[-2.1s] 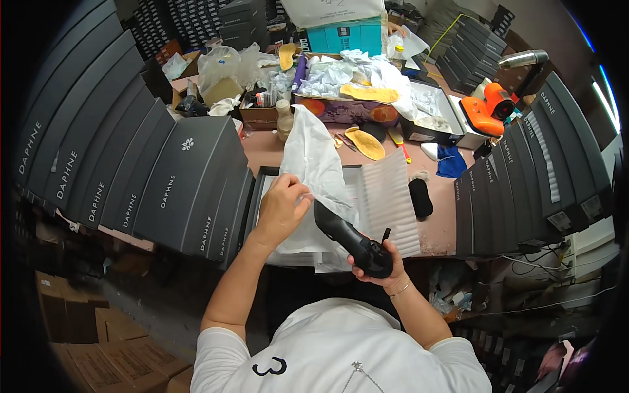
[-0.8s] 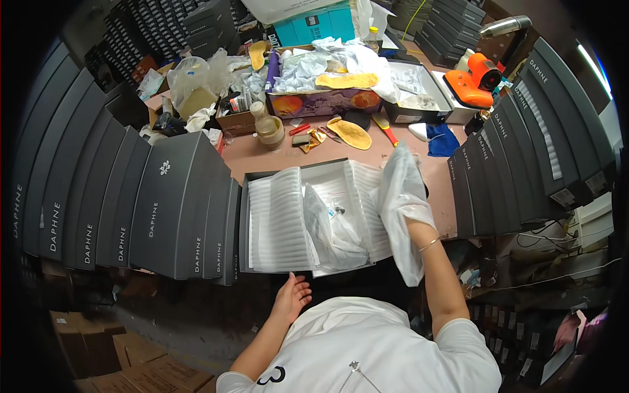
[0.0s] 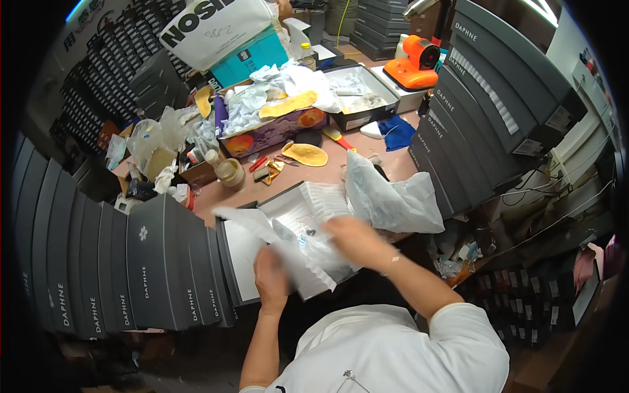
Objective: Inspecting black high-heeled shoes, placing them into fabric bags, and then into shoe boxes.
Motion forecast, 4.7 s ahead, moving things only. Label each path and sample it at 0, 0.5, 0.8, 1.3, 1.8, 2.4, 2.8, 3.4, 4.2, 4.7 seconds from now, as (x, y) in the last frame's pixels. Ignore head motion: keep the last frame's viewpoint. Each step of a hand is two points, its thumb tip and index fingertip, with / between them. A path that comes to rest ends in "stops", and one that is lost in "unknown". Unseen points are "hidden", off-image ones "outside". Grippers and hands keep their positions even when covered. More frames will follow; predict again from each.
white fabric shoe bag: (391, 199) (395, 193) (355, 129) (221, 265) (302, 220) (305, 226) (291, 218) (291, 224) (274, 226) hidden
ribbed white foam sheet: (290, 246) (330, 228) (327, 228) (327, 228) (327, 228) (336, 225) (330, 214) (328, 210) (286, 218) hidden
gray DAPHNE shoe box lid: (241, 257) (241, 257) (241, 257) (241, 257) (241, 257) (241, 257) (241, 257) (241, 257) (326, 216) (302, 236)
left hand: (281, 265)/(278, 257) (313, 241)/(308, 229) (311, 219)/(314, 206) (267, 284)/(256, 261) (316, 227)/(296, 221) (301, 241)/(291, 229) (319, 248)/(313, 239) (293, 257)/(288, 249) (325, 264)/(308, 245) (280, 260)/(287, 257)
right hand: (333, 240)/(327, 228) (404, 170)/(401, 169) (351, 87)/(344, 83) (312, 321)/(306, 325) (315, 245)/(328, 218) (379, 218)/(373, 212) (303, 224)/(292, 202) (298, 229)/(284, 218) (355, 206)/(356, 187) (314, 232)/(316, 224)

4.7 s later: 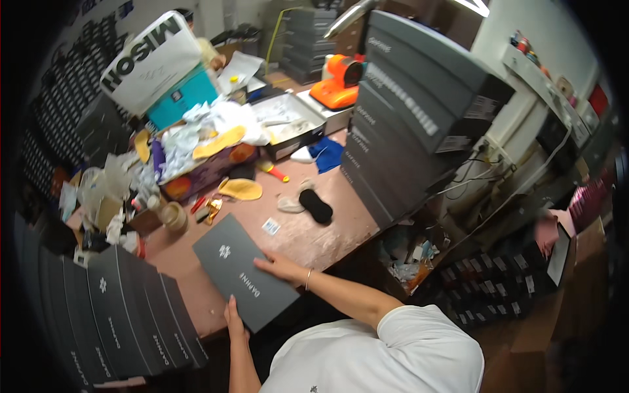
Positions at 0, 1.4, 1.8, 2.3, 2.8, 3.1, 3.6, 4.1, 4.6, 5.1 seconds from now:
gray DAPHNE shoe box lid: (245, 270) outside outside outside outside (486, 51) (442, 22) stops
gray DAPHNE shoe box lid: (116, 309) (130, 310) (248, 268) (214, 265) (194, 275) stops
gray shoe box base: hidden (152, 306) (249, 276) (255, 265) stops
ribbed white foam sheet: hidden hidden hidden (255, 260) (255, 260) (255, 260) (255, 260) (240, 256) (211, 291) (220, 295)
white fabric shoe bag: hidden hidden hidden hidden hidden hidden hidden (212, 234) (212, 234) (239, 255)
white paper product tags: hidden hidden hidden hidden hidden hidden hidden hidden (226, 244) (226, 259)
stack of gray DAPHNE shoe boxes: (413, 118) (413, 118) (413, 118) (413, 118) (413, 118) (421, 104) (404, 131) stops
left hand: (231, 297)/(238, 293) (117, 337)/(114, 344) (238, 302)/(231, 297) (185, 310)/(181, 301) (389, 127)/(363, 106) (462, 154)/(425, 117) (315, 267)/(303, 246) (321, 315)/(320, 303) (239, 285)/(223, 266) (223, 246)/(220, 241)
right hand: (255, 265)/(258, 256) (170, 309)/(168, 285) (265, 277)/(274, 271) (236, 307)/(238, 302) (494, 142)/(493, 134) (487, 128)/(465, 121) (369, 227)/(367, 212) (257, 282)/(251, 274) (264, 267)/(251, 253) (257, 285)/(249, 275)

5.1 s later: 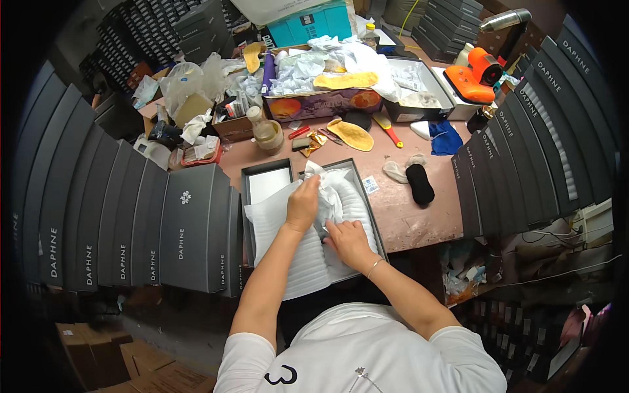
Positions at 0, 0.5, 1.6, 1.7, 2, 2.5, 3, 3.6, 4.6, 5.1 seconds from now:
ribbed white foam sheet: (295, 251) (295, 251) (295, 251) (311, 226) (365, 201) (342, 207) (359, 199) (344, 201) stops
white fabric shoe bag: (331, 201) (324, 196) (407, 187) stops
white fabric shoe bag: hidden hidden hidden hidden hidden hidden (337, 205) (335, 196) (294, 205) (319, 220)
black high-heeled shoe: hidden hidden hidden hidden hidden hidden hidden hidden (318, 229) (342, 202)
white paper product tags: (319, 201) (312, 215) (307, 227) (306, 227) (304, 223) hidden hidden hidden (339, 248) (339, 248)
left hand: (317, 186)/(316, 179) (305, 218)/(312, 211) (297, 214)/(301, 212) (297, 213)/(301, 212) (303, 208)/(305, 206) (335, 215)/(328, 198) (301, 226)/(294, 217) (295, 226)/(292, 216) (300, 206)/(311, 196) (271, 211)/(293, 202)
right hand: (333, 238)/(330, 225) (317, 246)/(310, 232) (334, 203)/(333, 200) (338, 199)/(338, 195) (374, 172)/(378, 172) (363, 275)/(357, 274) (353, 210)/(355, 206) (352, 216)/(348, 205) (369, 193)/(367, 191) (348, 242)/(346, 209)

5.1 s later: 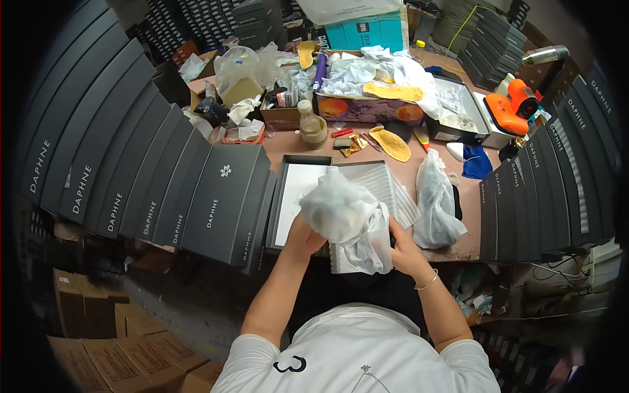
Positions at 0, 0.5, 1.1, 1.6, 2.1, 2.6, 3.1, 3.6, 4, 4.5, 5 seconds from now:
white fabric shoe bag: (349, 216) (301, 182) (293, 193) stops
black high-heeled shoe: (374, 202) (398, 182) (341, 243) (345, 253) (346, 255) (339, 253) (332, 239) (304, 245) (305, 236) (317, 283) (313, 249)
crumpled tissue toe stuffing: hidden (419, 194) (340, 225) (344, 241) (354, 246) hidden hidden hidden hidden (355, 222) (355, 222)
white toe support insert: hidden hidden hidden hidden hidden (339, 231) (361, 213) stops
left hand: (307, 197)/(328, 194) (283, 182)/(274, 177) (318, 227)/(353, 236) (333, 250)/(339, 244) (323, 245)/(340, 243) (316, 243)/(342, 239) (300, 242)/(326, 229) (294, 203)/(317, 209) (304, 207)/(323, 212) (296, 239)/(315, 233) (287, 241)/(323, 240)
right hand: (374, 240)/(377, 209) (415, 202)/(432, 182) (353, 236)/(350, 218) (347, 258)/(342, 214) (356, 252)/(353, 220) (338, 244)/(339, 240) (315, 246)/(313, 236) (288, 239)/(300, 242) (299, 267)/(312, 254) (333, 289)/(324, 289) (373, 231)/(375, 222)

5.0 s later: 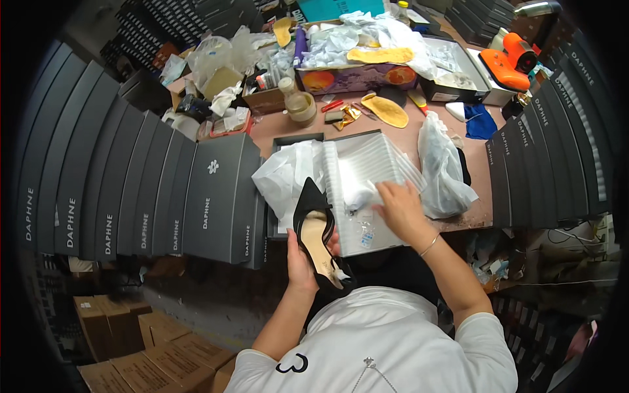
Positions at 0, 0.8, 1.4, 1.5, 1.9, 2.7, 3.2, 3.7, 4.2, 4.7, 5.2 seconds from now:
black high-heeled shoe: (316, 234) (312, 229) (322, 224) (330, 227) (328, 232) (322, 233) (311, 241) (330, 233) (328, 239) (300, 232) (303, 227)
crumpled tissue toe stuffing: (362, 199) (362, 199) (362, 199) (362, 199) (362, 199) (362, 199) (357, 203) (325, 219) (314, 216) hidden hidden
white toe support insert: (366, 190) (366, 190) (342, 205) (325, 214) (322, 215) (317, 217) (305, 224) hidden hidden hidden hidden
left hand: (287, 229)/(326, 223) (291, 234)/(311, 224) (287, 217)/(328, 209) (293, 217)/(331, 208) (300, 222)/(326, 214) (305, 227)/(329, 225) (299, 236)/(321, 235) (312, 227)/(334, 229) (322, 224)/(342, 234) (306, 219)/(327, 196) (314, 227)/(343, 205)
right hand: (378, 207)/(378, 198) (329, 237)/(325, 221) (350, 206)/(341, 198) (341, 228)/(329, 218) (331, 251)/(317, 237) (357, 192)/(352, 183) (352, 212)/(335, 193) (330, 237)/(330, 217) (319, 223)/(315, 175) (343, 278)/(333, 253) (330, 292)/(324, 274)

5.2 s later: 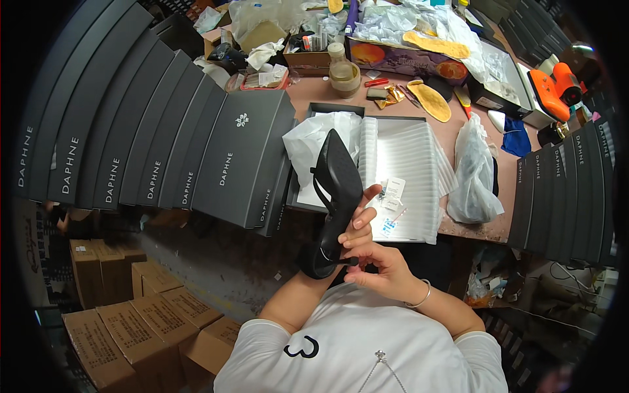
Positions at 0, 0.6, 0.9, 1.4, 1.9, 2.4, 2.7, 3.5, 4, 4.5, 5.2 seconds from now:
white fabric shoe bag: (473, 173) (473, 173) (473, 173) (473, 173) (473, 173) (473, 173) (472, 166) (386, 159) (359, 195) (353, 164) (415, 152)
black high-heeled shoe: (334, 203) (332, 213) (339, 210) (372, 192) (389, 189) (330, 171) (329, 161) stops
black high-heeled shoe: hidden hidden hidden hidden hidden hidden hidden hidden (379, 145) (450, 145) (375, 214)
left hand: (345, 206)/(381, 188) (345, 202)/(381, 197) (354, 203)/(389, 210) (353, 188)/(366, 187) (323, 187)/(309, 170) (321, 161)/(338, 156) (341, 158)/(357, 162) (375, 222)/(364, 187) (298, 179)/(337, 180) (276, 186)/(304, 161) (355, 187)/(394, 211)
right hand: (348, 278)/(346, 257) (368, 268)/(363, 258) (387, 270)/(385, 262) (381, 262)/(387, 224) (453, 194)/(421, 192) (457, 191)/(464, 181) (461, 197)/(471, 185) (388, 217)/(397, 197) (376, 251)/(375, 237) (467, 179)/(473, 167) (406, 199)/(409, 179)

